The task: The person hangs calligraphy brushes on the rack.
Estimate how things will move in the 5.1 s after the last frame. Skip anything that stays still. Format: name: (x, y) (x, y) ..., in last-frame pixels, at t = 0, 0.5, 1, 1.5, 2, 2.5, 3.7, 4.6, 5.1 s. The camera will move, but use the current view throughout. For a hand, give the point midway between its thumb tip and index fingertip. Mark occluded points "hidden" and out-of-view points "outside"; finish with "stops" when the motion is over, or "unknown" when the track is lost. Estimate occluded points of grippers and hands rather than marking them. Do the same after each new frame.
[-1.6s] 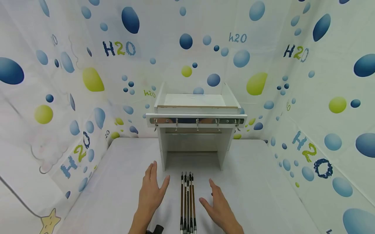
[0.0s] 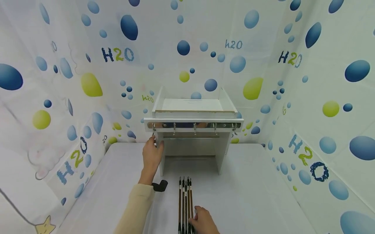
brown calligraphy brush: (192, 209) (192, 209) (190, 210) (190, 210) (193, 206) (198, 198) (219, 181) (231, 168) (231, 167)
right hand: (187, 214) (185, 216) (184, 215) (184, 215) (188, 211) (192, 206) (212, 192) (223, 179) (223, 176)

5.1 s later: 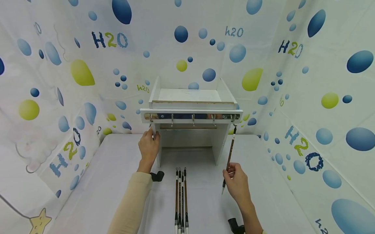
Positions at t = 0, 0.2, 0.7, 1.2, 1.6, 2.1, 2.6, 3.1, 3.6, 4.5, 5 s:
brown calligraphy brush: (229, 159) (229, 159) (230, 160) (230, 160) (230, 160) (229, 158) (228, 153) (227, 150) (227, 148) stops
right hand: (221, 169) (221, 168) (222, 168) (223, 168) (223, 167) (222, 168) (220, 164) (219, 160) (219, 157) (218, 153) (222, 149)

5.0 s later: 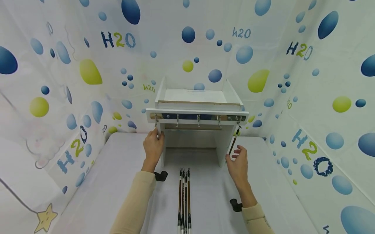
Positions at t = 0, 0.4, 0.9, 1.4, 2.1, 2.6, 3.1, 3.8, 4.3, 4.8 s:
brown calligraphy brush: (189, 201) (189, 201) (189, 201) (189, 201) (188, 202) (188, 202) (188, 201) (191, 195) (196, 188) (203, 177)
right hand: (227, 151) (216, 160) (196, 180) (187, 196) (184, 201) (184, 202) (184, 203) (187, 196) (191, 189) (198, 182)

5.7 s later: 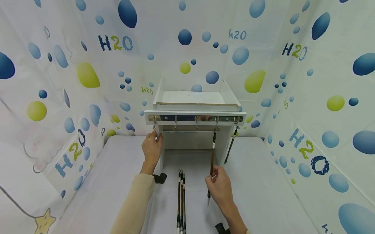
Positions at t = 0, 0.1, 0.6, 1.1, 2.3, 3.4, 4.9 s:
brown calligraphy brush: (212, 166) (212, 166) (214, 164) (214, 163) (214, 156) (214, 154) (214, 152)
right hand: (206, 173) (207, 173) (209, 172) (209, 170) (209, 163) (208, 163) (184, 197)

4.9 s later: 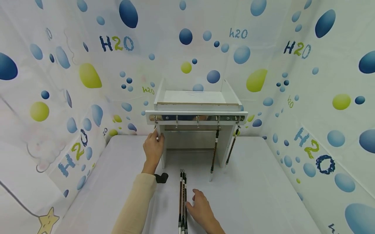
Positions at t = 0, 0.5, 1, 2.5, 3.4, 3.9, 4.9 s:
dark calligraphy brush: (186, 203) (186, 203) hidden (189, 198) (197, 178) (197, 169) (199, 164)

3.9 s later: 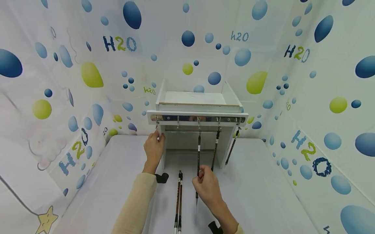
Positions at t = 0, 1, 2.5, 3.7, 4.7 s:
dark calligraphy brush: (198, 169) (200, 165) (199, 166) (199, 164) (197, 151)
right hand: (193, 174) (194, 168) (194, 169) (194, 167) (191, 160)

